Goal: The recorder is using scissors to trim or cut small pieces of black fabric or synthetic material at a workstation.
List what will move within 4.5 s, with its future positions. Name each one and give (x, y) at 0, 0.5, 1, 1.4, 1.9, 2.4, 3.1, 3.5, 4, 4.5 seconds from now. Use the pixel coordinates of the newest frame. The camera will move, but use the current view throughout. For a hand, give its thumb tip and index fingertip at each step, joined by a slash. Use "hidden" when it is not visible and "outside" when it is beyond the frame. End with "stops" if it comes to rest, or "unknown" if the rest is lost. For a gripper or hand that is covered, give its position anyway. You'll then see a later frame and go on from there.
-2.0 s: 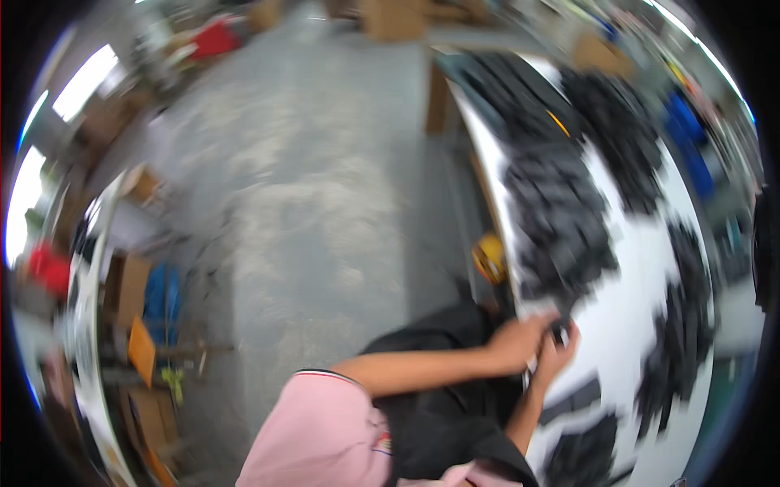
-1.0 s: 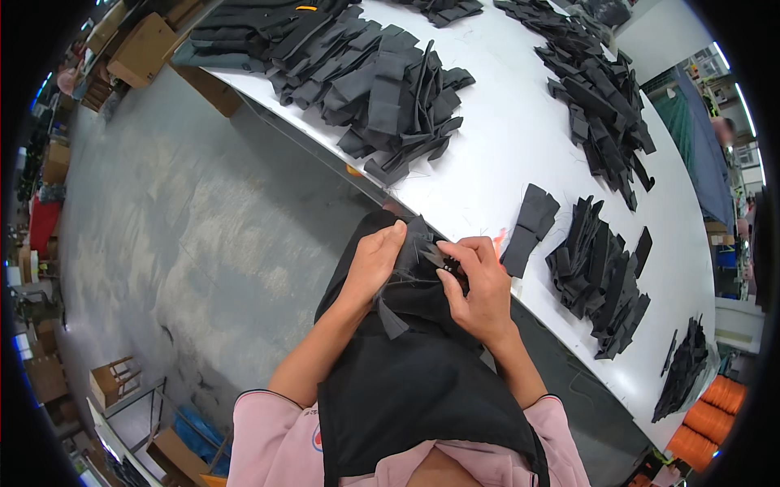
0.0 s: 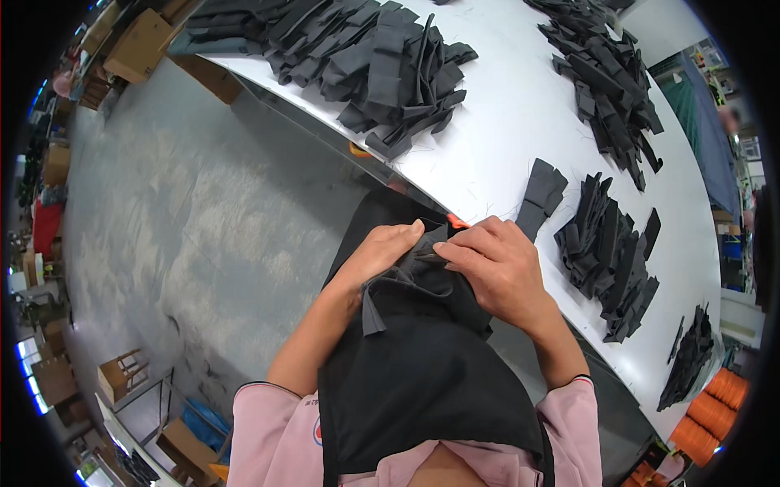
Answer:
dark gray sewn fabric strap: (408, 270) (408, 278) (410, 279) (409, 282) (411, 284) (410, 285) (451, 246) (414, 221) stops
thread snips with orange end: (439, 257) (439, 276) (450, 276) (443, 275) (443, 277) (440, 278) (472, 283) (465, 265) (447, 256) (446, 261)
left hand: (419, 218)/(427, 246) (426, 231)/(431, 257) (431, 232)/(434, 258) (431, 234)/(434, 260) (435, 236)/(441, 263) (434, 238)/(440, 264) (427, 258)/(429, 216) (429, 258)/(419, 226) stops
right hand: (461, 260)/(448, 246) (454, 283)/(446, 269) (462, 285)/(455, 263) (458, 286)/(447, 268) (458, 285)/(447, 271) (458, 288)/(445, 273) (472, 270)/(461, 259) (464, 275)/(467, 249) (457, 273)/(456, 251) (454, 278)/(455, 258)

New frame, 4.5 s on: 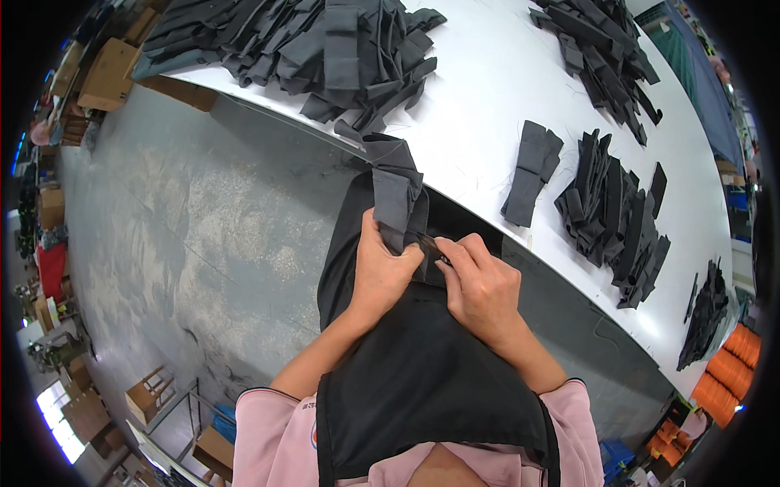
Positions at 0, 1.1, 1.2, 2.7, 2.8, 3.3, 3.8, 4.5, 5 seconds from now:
dark gray sewn fabric strap: (399, 205) (384, 196) (383, 196) (385, 190) (386, 191) (392, 190) (391, 197) (396, 200) (398, 203)
left hand: (415, 242)/(397, 212) (383, 199)/(403, 186) (374, 195)/(403, 185) (374, 207)/(405, 192) (376, 209)/(406, 193) (379, 212)/(407, 197) (371, 209)/(398, 197) (377, 212)/(401, 200) (379, 213)/(403, 202)
right hand: (445, 265)/(443, 244) (423, 262)/(428, 243) (423, 266)/(429, 248) (434, 251)/(437, 231) (428, 251)/(433, 229) (424, 254)/(429, 237) (448, 255)/(454, 237) stops

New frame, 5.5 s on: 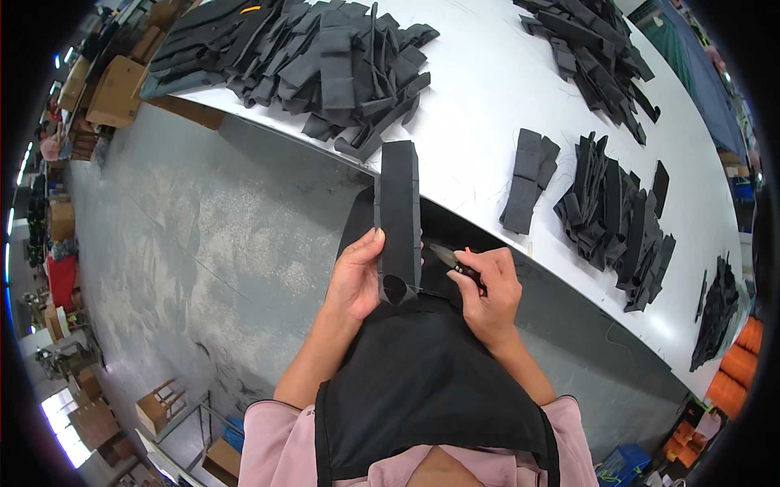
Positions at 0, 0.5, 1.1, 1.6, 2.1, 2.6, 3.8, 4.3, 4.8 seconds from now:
dark gray sewn fabric strap: (399, 220) (402, 220) (398, 224) (383, 226) (398, 225) (401, 222) (401, 242) (403, 246) (412, 246)
thread snips with orange end: (456, 265) (444, 262) (442, 259) (408, 271) (400, 273) (417, 283) (448, 234) (451, 243) (432, 236)
left hand: (380, 231)/(402, 221) (381, 232)/(397, 224) (385, 225)/(409, 240) (394, 229)/(394, 254) (406, 227)/(408, 258) (407, 230)/(404, 254) (402, 240)/(400, 225) (404, 246)/(404, 229) (416, 253)/(411, 232)
right hand: (455, 271)/(462, 256) (446, 272)/(450, 255) (437, 273)/(442, 247) (407, 276)/(412, 259) (400, 281)/(403, 264) (394, 294)/(412, 252) (450, 244)/(453, 221) (455, 251)/(457, 232) (434, 245)/(440, 229)

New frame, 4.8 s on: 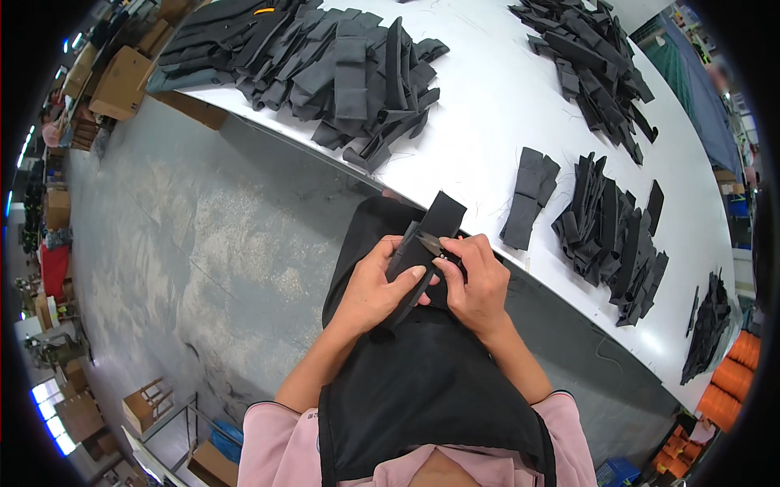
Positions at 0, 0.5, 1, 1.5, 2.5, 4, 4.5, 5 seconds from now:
dark gray sewn fabric strap: (418, 258) (433, 289) (422, 269) (431, 236) (422, 232) (422, 272) stops
thread snips with orange end: (439, 250) (497, 232) (474, 225) (477, 234) (480, 235) (448, 252) (447, 255) (467, 263)
left hand: (422, 265)/(417, 244) (430, 293)/(446, 248) (435, 236)/(446, 214) (440, 256)/(447, 218) (435, 259)/(447, 215) (438, 265)/(435, 253) stops
right hand: (440, 258)/(447, 243) (469, 246)/(463, 233) (476, 235)/(480, 220) (478, 241)/(481, 232) (470, 238)/(474, 231) (461, 262)/(460, 244) (458, 266)/(458, 249) (462, 270)/(468, 254)

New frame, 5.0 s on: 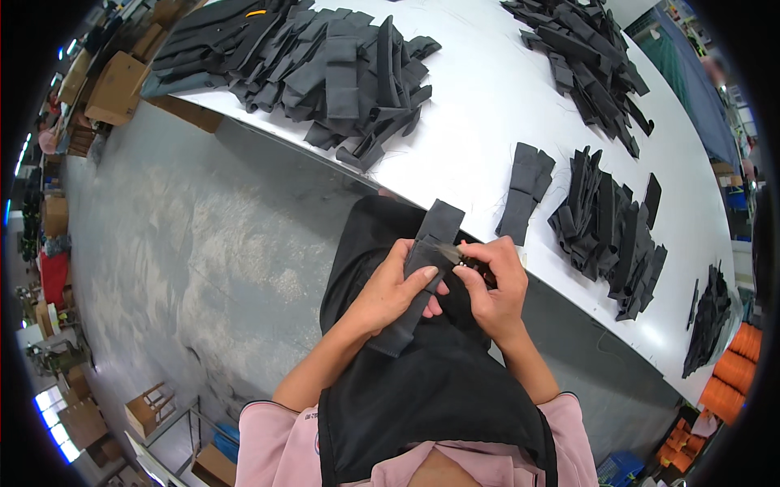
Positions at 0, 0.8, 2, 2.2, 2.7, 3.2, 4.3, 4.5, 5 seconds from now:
dark gray sewn fabric strap: (419, 273) (416, 271) (411, 278) (410, 278) (404, 255) (405, 255) (412, 261) (412, 262) (421, 266)
thread snips with orange end: (461, 259) (452, 269) (428, 282) (426, 282) (442, 282) (431, 280) (463, 252) (453, 252) (438, 249)
left hand: (434, 268)/(428, 254) (432, 268)/(426, 254) (420, 290)/(422, 275) (420, 291)/(424, 279) (402, 257)/(410, 242) (406, 253)/(415, 244) (414, 264)/(420, 251) (414, 265)/(419, 251) (420, 275)/(421, 243)
right hand: (456, 266)/(462, 250) (432, 270)/(437, 256) (438, 289)/(434, 269) (437, 291)/(432, 275) (446, 290)/(448, 273) (439, 289)/(439, 271) (464, 261)/(471, 245) (456, 259)/(459, 243) (447, 262)/(447, 241)

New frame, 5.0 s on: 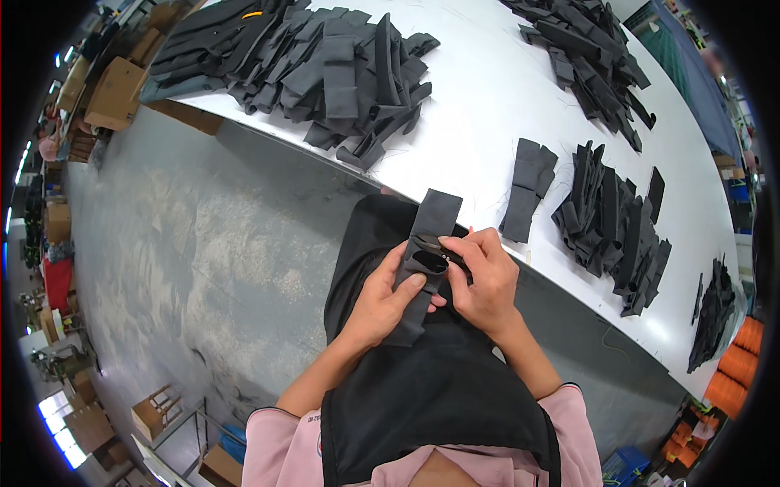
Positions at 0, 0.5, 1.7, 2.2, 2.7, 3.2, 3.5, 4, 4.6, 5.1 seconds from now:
dark gray sewn fabric strap: (423, 265) (425, 268) (369, 217) (373, 213) (377, 213) (376, 213) (380, 215) (378, 222) (382, 223) (389, 223)
thread snips with orange end: (440, 248) (439, 254) (432, 284) (411, 289) (404, 295) (414, 297) (421, 272) (441, 297) (435, 283) (435, 281)
left hand: (422, 275)/(423, 243) (426, 279)/(426, 245) (357, 204)/(372, 202) (354, 193)/(376, 194) (359, 195)/(381, 197) (361, 197)/(381, 197) (366, 202)/(392, 196) (369, 198)/(386, 196) (375, 201)/(389, 196) (383, 203)/(395, 198)
right hand: (450, 262)/(449, 241) (447, 263)/(444, 243) (438, 294)/(437, 275) (417, 297)/(418, 281) (411, 304)/(413, 289) (423, 304)/(423, 290) (409, 284)/(404, 262) (431, 309)/(439, 282) (433, 289)/(438, 269) (437, 291)/(439, 276)

